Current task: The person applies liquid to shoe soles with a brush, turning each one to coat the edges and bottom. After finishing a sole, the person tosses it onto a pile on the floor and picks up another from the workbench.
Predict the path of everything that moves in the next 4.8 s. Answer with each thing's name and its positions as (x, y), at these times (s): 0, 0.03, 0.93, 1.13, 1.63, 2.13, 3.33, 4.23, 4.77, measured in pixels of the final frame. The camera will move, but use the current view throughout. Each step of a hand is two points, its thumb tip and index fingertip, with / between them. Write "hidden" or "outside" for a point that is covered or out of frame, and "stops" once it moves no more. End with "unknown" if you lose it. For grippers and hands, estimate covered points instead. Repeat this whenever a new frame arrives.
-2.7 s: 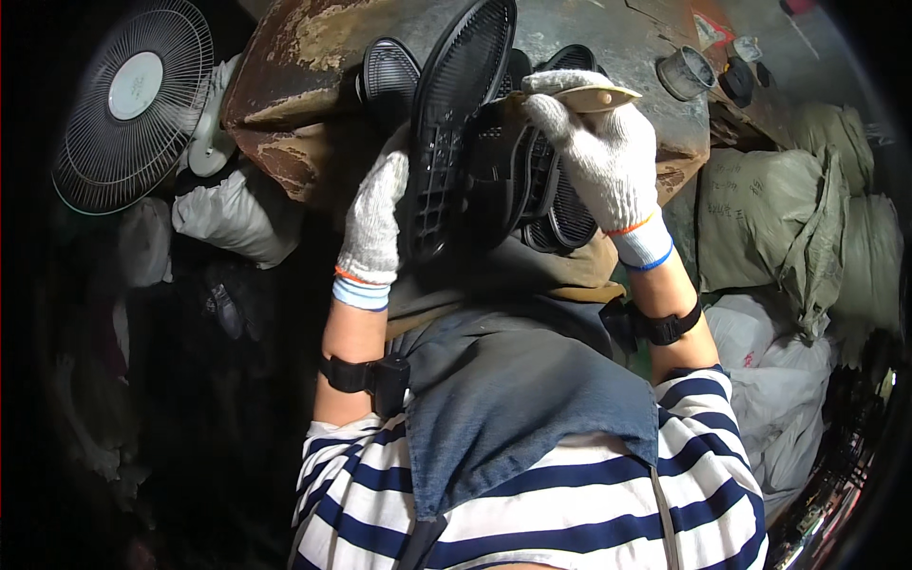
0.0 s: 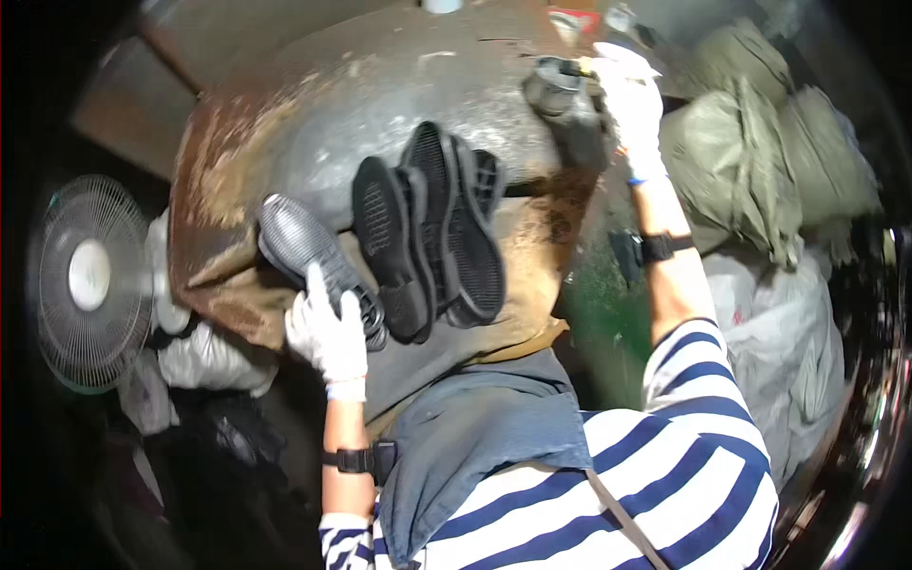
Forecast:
wooden-handled brush: (596, 66) (594, 65) (517, 36) (459, 75) (413, 201) (422, 217) (443, 223) (379, 296) (373, 283)
black rubber shoe sole: (316, 264) (318, 264) (359, 186) (406, 211) (376, 207) (364, 243) (382, 288) (339, 241) (282, 251)
left hand: (346, 294)/(313, 263) (345, 299)/(311, 267) (313, 201)/(389, 175) (356, 226)/(426, 220) (341, 230)/(404, 215) (352, 280)/(333, 231) (350, 295)/(393, 288) (310, 268)/(349, 234) (254, 278)/(302, 248)
right hand: (604, 66)/(602, 55) (597, 64)/(598, 55) (536, 55)/(520, 36) (472, 75)/(448, 61) (412, 203)/(400, 191) (415, 225)/(404, 213) (420, 241)/(427, 232) (368, 311)/(359, 294) (362, 303)/(359, 291)

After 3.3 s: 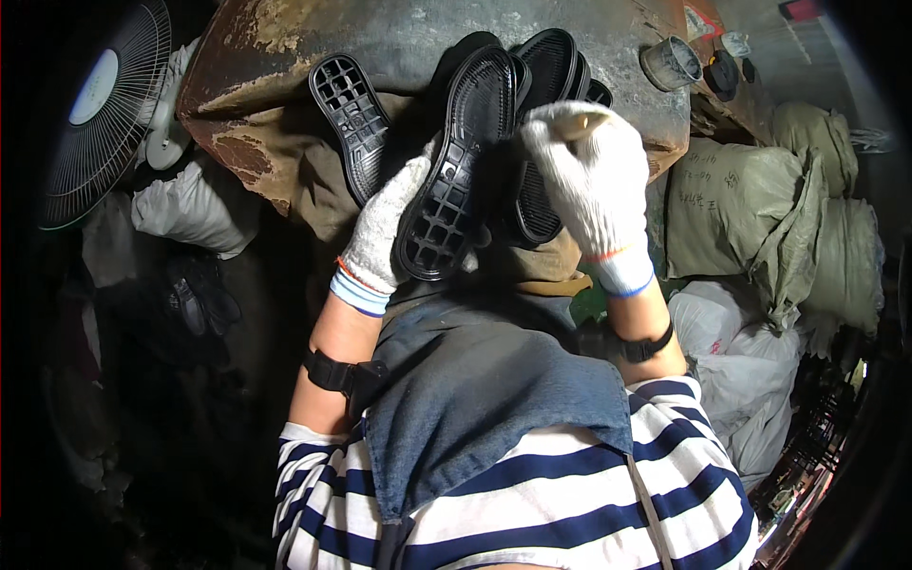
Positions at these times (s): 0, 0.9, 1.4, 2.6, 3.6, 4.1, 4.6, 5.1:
wooden-handled brush: (567, 125) (484, 164) (486, 145) (490, 65) (583, 10) (703, 93) (705, 70) (687, 57)
black rubber shoe sole: (456, 164) (431, 94) (357, 79) (398, 204) hidden hidden hidden hidden
black rubber shoe sole: (355, 131) (355, 131) (355, 131) (355, 131) (355, 131) (378, 159) outside (369, 30)
left hand: (408, 160)/(466, 169) (379, 111)/(450, 90) (307, 97)/(388, 82) (370, 234)/(391, 224) (294, 164)/(298, 149) (392, 129)/(400, 120) (280, 45)/(273, 17) (356, 36)/(390, 22)
right hand: (535, 130)/(543, 126) (459, 176)/(461, 151) (459, 164)/(461, 149) (499, 78)/(485, 48) (558, 24)/outside (708, 105)/(709, 83) (684, 62)/(681, 65) (681, 56)/(672, 64)

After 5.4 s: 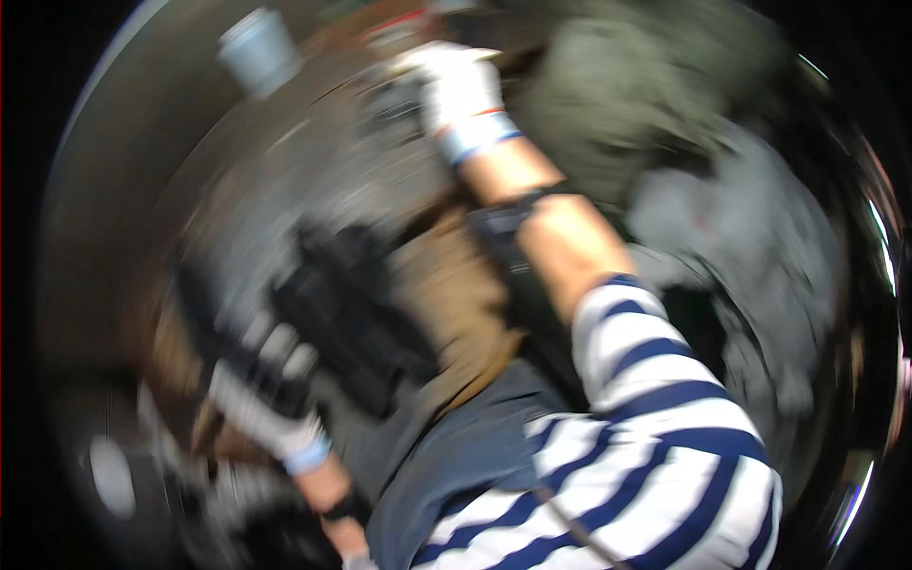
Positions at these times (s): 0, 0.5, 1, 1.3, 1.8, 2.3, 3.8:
wooden-handled brush: (428, 60) (344, 129) (353, 339) (377, 328) (363, 195) (340, 216) (357, 384)
black rubber shoe sole: (235, 335) (334, 292) (291, 324) (307, 327) (332, 355) (340, 348) (269, 374)
left hand: (228, 342)/(255, 301) (295, 315)/(353, 279) (274, 322)/(301, 293) (272, 327)/(299, 297) (304, 350)/(353, 325) (315, 352)/(358, 314) (243, 381)/(280, 340)
right hand: (447, 64)/(436, 62) (364, 123)/(328, 116) (347, 349)/(322, 309) (371, 345)/(354, 331) (358, 214)/(354, 203) (329, 230)/(329, 222) (354, 403)/(339, 384)

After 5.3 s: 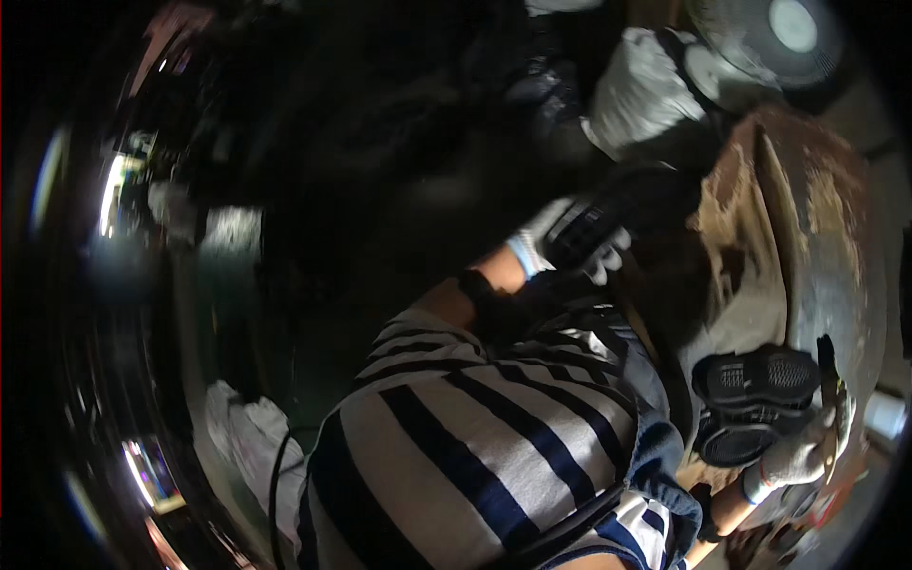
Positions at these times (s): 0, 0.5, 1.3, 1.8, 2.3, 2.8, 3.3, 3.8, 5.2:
wooden-handled brush: (834, 399) (835, 385) (795, 526) (802, 505) (791, 532) (827, 455) (778, 446) (808, 467) (802, 436)
black rubber shoe sole: (755, 378) (755, 378) (759, 360) (801, 325) (832, 375) (786, 417) (803, 386) (778, 406) (755, 408)
left hand: (590, 198)/(621, 226) (429, 135)/(432, 143) (719, 387)/(759, 345) (774, 323)/(793, 312) (838, 346)/(831, 394) (800, 384)/(777, 425) (813, 360)/(808, 397) (797, 383)/(790, 401) (763, 381)/(763, 400)
right hand: (831, 414)/(847, 401) (886, 315)/(901, 276) (791, 536)/(801, 526) (805, 501)/(806, 500) (793, 533)/(799, 529) (825, 465)/(836, 451) (777, 439)/(787, 434) (810, 461)/(815, 461) (801, 426)/(800, 431)

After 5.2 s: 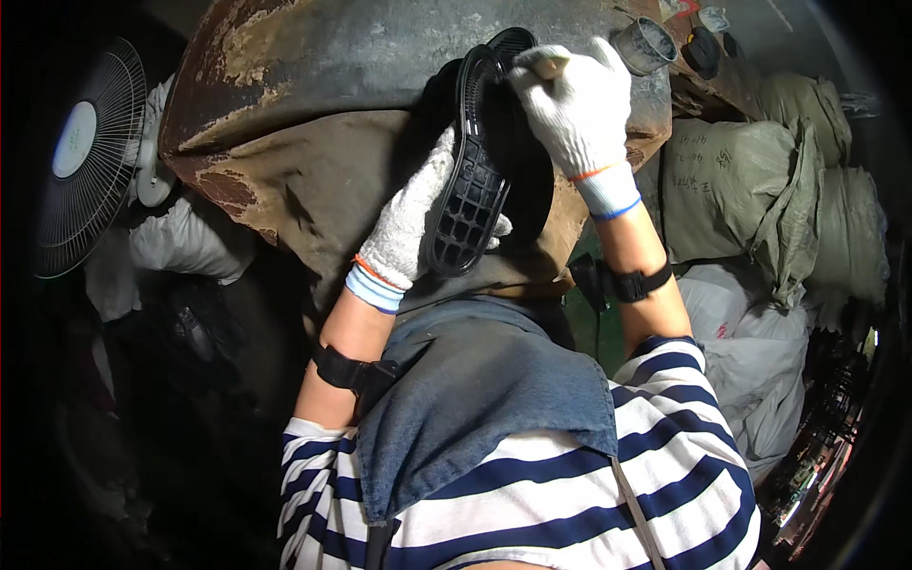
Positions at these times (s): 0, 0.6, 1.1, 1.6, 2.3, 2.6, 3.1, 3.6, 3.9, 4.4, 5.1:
wooden-handled brush: (539, 67) (547, 44) (506, 66) (454, 207) (452, 177) (506, 100) (510, 115) outside outside (664, 35) (636, 24)
black rubber shoe sole: (476, 160) (464, 160) (450, 160) (409, 112) (367, 116) (398, 142) (392, 246) (214, 429) hidden hidden hidden
black rubber shoe sole: (464, 110) (464, 110) (464, 110) (464, 110) (464, 110) (464, 110) (464, 110) (464, 110) (464, 110) (448, 147) (354, 118)
left hand: (430, 156)/(471, 139) (415, 152)/(481, 161) (403, 155)/(473, 166) (360, 126)/(432, 104) (327, 126)/(374, 103) (343, 169)/(381, 142) (371, 269)/(391, 267) (233, 457)/(230, 422) (275, 552)/(230, 516) (440, 193)/(403, 157) (307, 96)/(319, 85)
right hand: (519, 71)/(529, 71) (538, 39)/(537, 37) (497, 69)/(489, 64) (440, 217)/(433, 194) (435, 193)/(434, 181) (483, 106)/(480, 93) (485, 121)/(474, 102) outside outside (678, 42)/(680, 23) (633, 28)/(629, 31)

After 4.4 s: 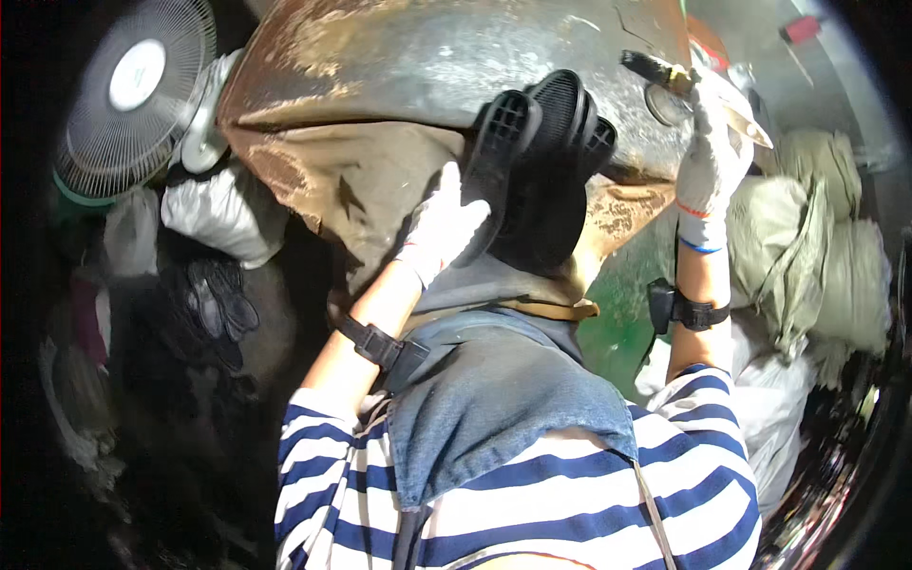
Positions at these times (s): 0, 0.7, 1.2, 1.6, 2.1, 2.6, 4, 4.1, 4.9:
wooden-handled brush: (693, 90) (670, 77) (671, 80) (732, 107) (650, 70) (589, 160) (598, 109) (598, 116) (549, 163)
black rubber shoe sole: (490, 171) (416, 126) (406, 106) (452, 76) (551, 150) (528, 130) (515, 182) (512, 183) (496, 166)
left hand: (478, 211)/(447, 173) (378, 96)/(390, 89) (402, 125)/(365, 99) (432, 89)/(474, 92) (508, 130)/(573, 165) (491, 113)/(559, 139) (480, 161)/(534, 182) (477, 162)/(531, 182) (464, 153)/(507, 156)
right hand: (704, 97)/(707, 80) (667, 81)/(663, 84) (672, 81)/(662, 93) (737, 109)/(736, 97) (665, 80)/(652, 56) (588, 161)/(582, 141) (582, 106)/(588, 105) (582, 113)/(588, 114) (536, 171)/(540, 154)

